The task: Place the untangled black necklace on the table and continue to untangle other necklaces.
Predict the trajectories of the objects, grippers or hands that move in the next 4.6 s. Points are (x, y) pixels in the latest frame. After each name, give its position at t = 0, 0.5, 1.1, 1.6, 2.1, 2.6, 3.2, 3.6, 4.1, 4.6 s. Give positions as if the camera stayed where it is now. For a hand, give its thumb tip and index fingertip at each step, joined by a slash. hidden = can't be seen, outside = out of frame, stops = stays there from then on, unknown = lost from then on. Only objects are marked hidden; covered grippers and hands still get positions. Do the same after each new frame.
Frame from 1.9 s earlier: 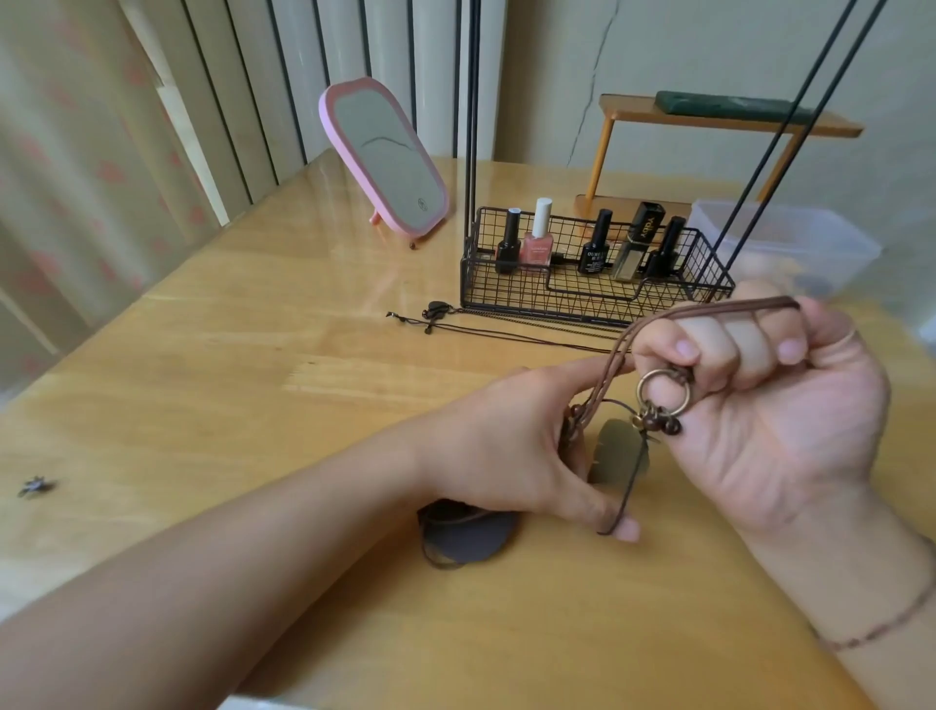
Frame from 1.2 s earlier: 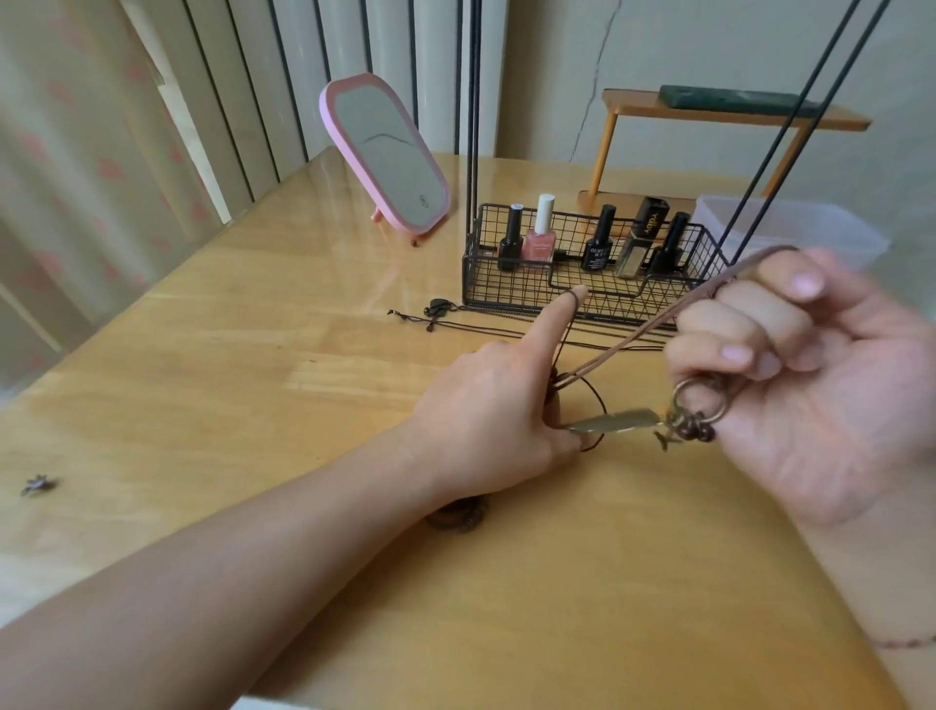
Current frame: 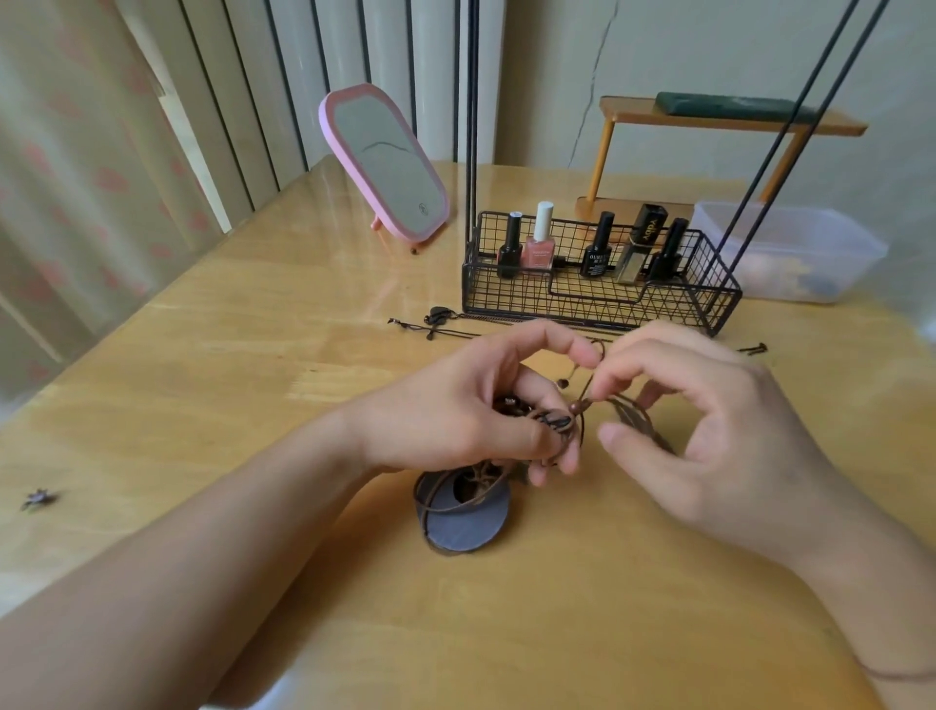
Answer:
tangled bunch of cord necklaces with pendants: (519, 432) (523, 418) (511, 420) (521, 420) (522, 442) (526, 438) (515, 434) (501, 433) (489, 441) (483, 433)
left hand: (554, 441)/(589, 372) (561, 440)/(562, 392) (540, 383)/(554, 381) (568, 414)/(576, 399) (570, 392)/(565, 408) (561, 451)/(564, 461) (555, 467)/(557, 463) (537, 433)/(553, 406) (524, 444)/(544, 415) (536, 417)/(546, 386)
right hand: (603, 426)/(595, 406) (613, 377)/(599, 386) (589, 413)/(591, 407) (580, 401)/(592, 419) (638, 362)/(593, 374) (669, 328)/(657, 335) (787, 261)/(767, 267) (873, 269)/(840, 273) (629, 407)/(600, 382) (574, 421)/(568, 435)

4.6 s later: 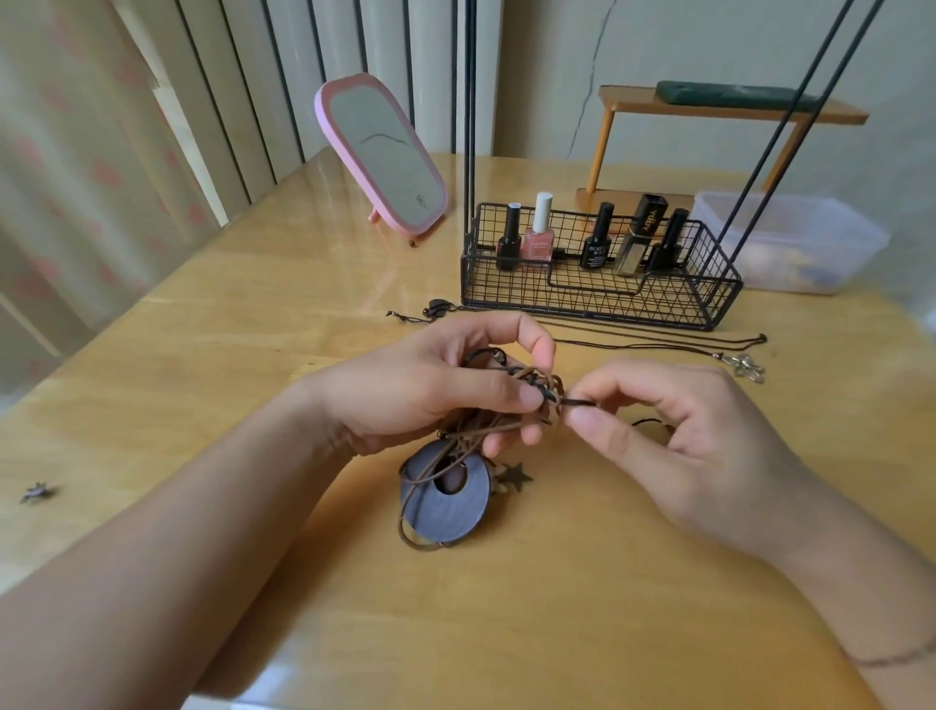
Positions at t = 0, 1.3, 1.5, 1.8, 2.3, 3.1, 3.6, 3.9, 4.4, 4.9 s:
tangled bunch of cord necklaces with pendants: (483, 425) (508, 415) (511, 415) (511, 419) (505, 406) (511, 408) (518, 402) (524, 406) (536, 409) (529, 389)
left hand: (536, 408)/(545, 377) (571, 367)/(571, 369) (570, 364)/(569, 369) (564, 365)/(566, 371) (551, 342)/(574, 330) (554, 362)/(557, 365) (559, 337)/(558, 339) (572, 358)/(571, 350) (561, 365)/(565, 386) (553, 364)/(571, 362)
right hand: (574, 412)/(568, 426) (587, 365)/(588, 403) (584, 371)/(587, 406) (584, 375)/(580, 407) (590, 367)/(585, 401) (578, 375)/(579, 410) (573, 376)/(569, 386) (582, 363)/(585, 380) (678, 347)/(659, 382) (658, 321)/(638, 323)

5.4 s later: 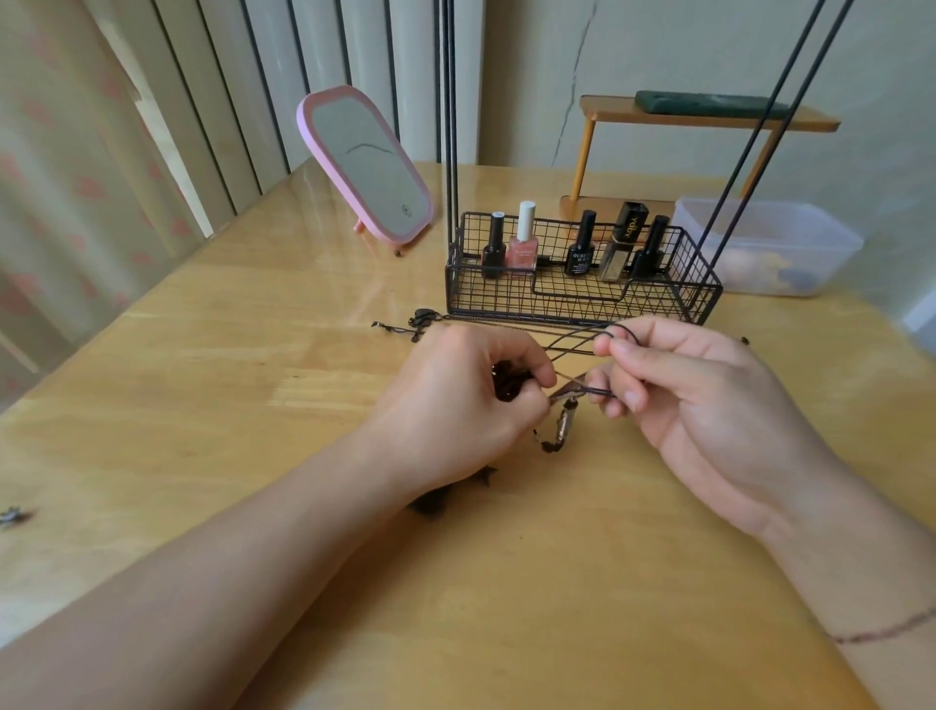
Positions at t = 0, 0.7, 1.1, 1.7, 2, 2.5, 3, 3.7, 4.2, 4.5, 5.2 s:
tangled bunch of cord necklaces with pendants: (512, 395) (520, 417) (519, 410) (510, 421) (510, 421) (515, 405) (515, 417) (517, 412) (519, 442) (514, 448) (504, 447)
left hand: (539, 381)/(557, 388) (571, 459)/(544, 434) (566, 451)/(545, 399) (537, 375)/(558, 351) (545, 376)/(560, 350) (556, 417)/(558, 373) (557, 376)/(563, 355) (558, 394)/(551, 339) (584, 393)/(569, 402) (564, 390)/(562, 408) (557, 390)/(562, 412)
right hand: (605, 346)/(588, 351) (620, 339)/(587, 318) (710, 276)/(758, 359) (667, 326)/(622, 407) (576, 411)/(591, 436) (570, 385)/(572, 422) (583, 392)/(582, 421) (573, 391)/(567, 384) (605, 372)/(607, 395) (584, 380)/(586, 394) (585, 396)/(578, 407)

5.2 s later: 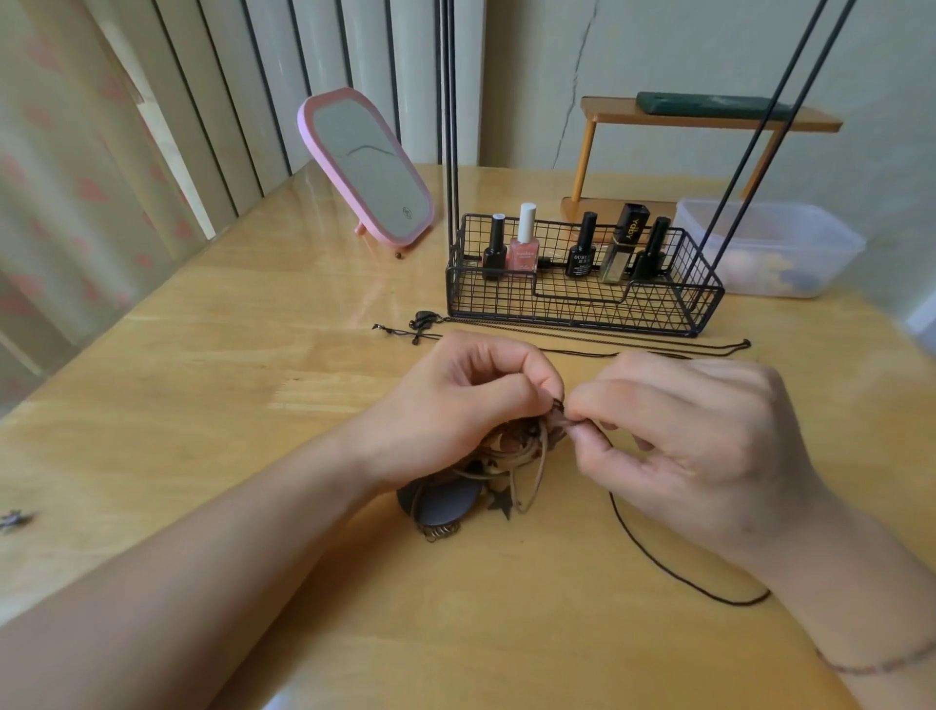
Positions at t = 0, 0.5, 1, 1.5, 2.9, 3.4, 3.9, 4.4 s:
tangled bunch of cord necklaces with pendants: (505, 451) (500, 446) (509, 447) (507, 448) (498, 438) (496, 439) (488, 416) (499, 428)
left hand: (558, 394)/(563, 416) (554, 361)/(547, 397) (552, 368)/(554, 399) (549, 373)/(550, 394) (551, 391)/(540, 392) (549, 416)/(564, 374) (529, 376)/(522, 351) (541, 396)/(555, 333)
right hand: (586, 400)/(578, 410) (569, 426)/(573, 437) (572, 408)/(590, 418) (713, 321)/(716, 374) (613, 345)/(607, 370) (726, 281)/(716, 307) (624, 455)/(682, 490) (560, 414)/(593, 385)

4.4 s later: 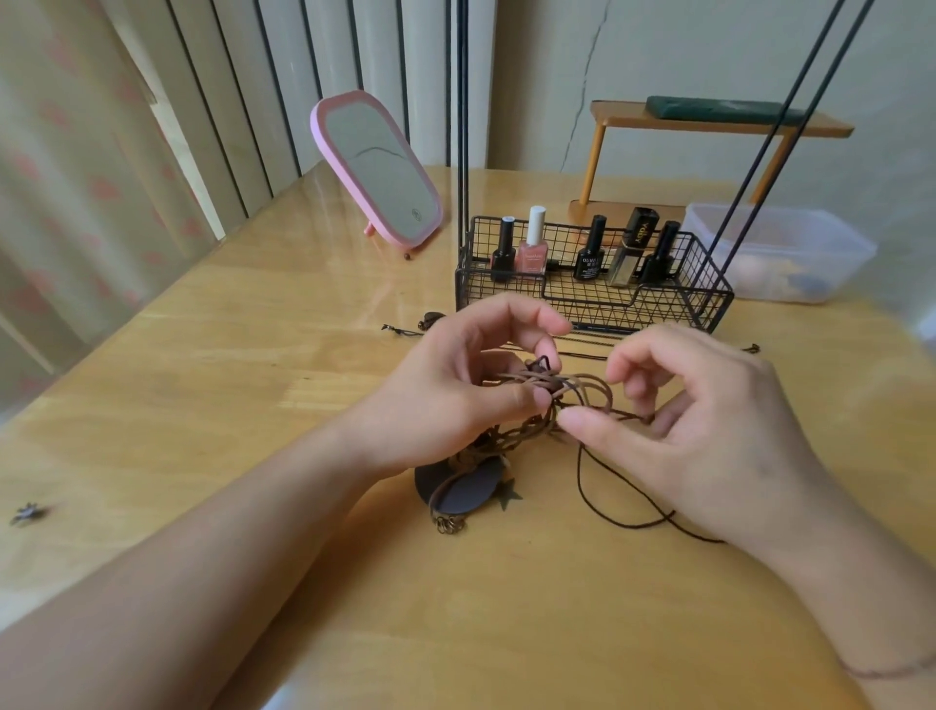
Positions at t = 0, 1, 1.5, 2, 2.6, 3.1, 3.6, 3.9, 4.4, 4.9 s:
tangled bunch of cord necklaces with pendants: (509, 429) (488, 409) (489, 409) (508, 423) (511, 430) (506, 423) (501, 418) (495, 418) (519, 426) (524, 427)
left hand: (550, 398)/(565, 335) (491, 375)/(532, 331) (497, 372)/(537, 328) (538, 387)/(558, 365) (550, 387)/(556, 389) (544, 363)/(543, 367) (538, 342)/(535, 350) (528, 346)/(536, 352) (557, 367)/(569, 352) (570, 414)/(584, 338)
right hand: (570, 416)/(603, 388) (606, 377)/(601, 377) (593, 389)/(589, 364) (595, 370)/(588, 358) (636, 329)/(588, 363) (585, 395)/(593, 407) (565, 401)/(575, 426) (620, 359)/(625, 346) (558, 390)/(553, 393) (572, 400)/(550, 363)

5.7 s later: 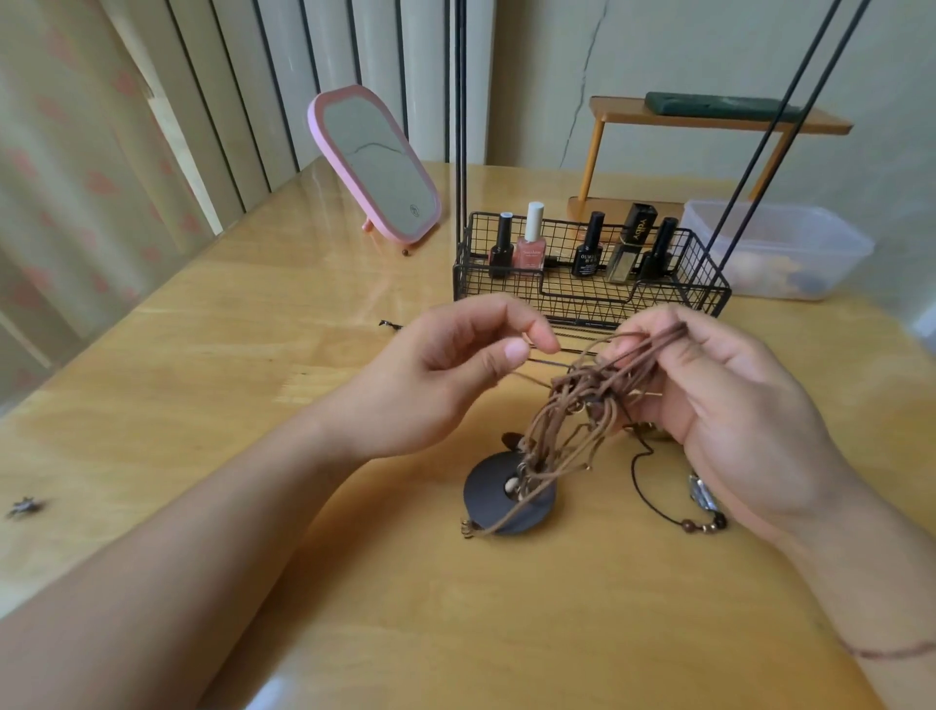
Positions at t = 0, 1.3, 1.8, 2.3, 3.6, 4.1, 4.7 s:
tangled bunch of cord necklaces with pendants: (570, 417) (678, 189) (774, 327) (732, 478) (640, 458) (572, 425) (568, 435)
left hand: (528, 347)/(548, 353) (526, 341)/(588, 389) (483, 290)/(514, 400) (515, 306)/(455, 331) (524, 328)/(506, 338) (520, 392)/(545, 375) (473, 375)/(495, 375)

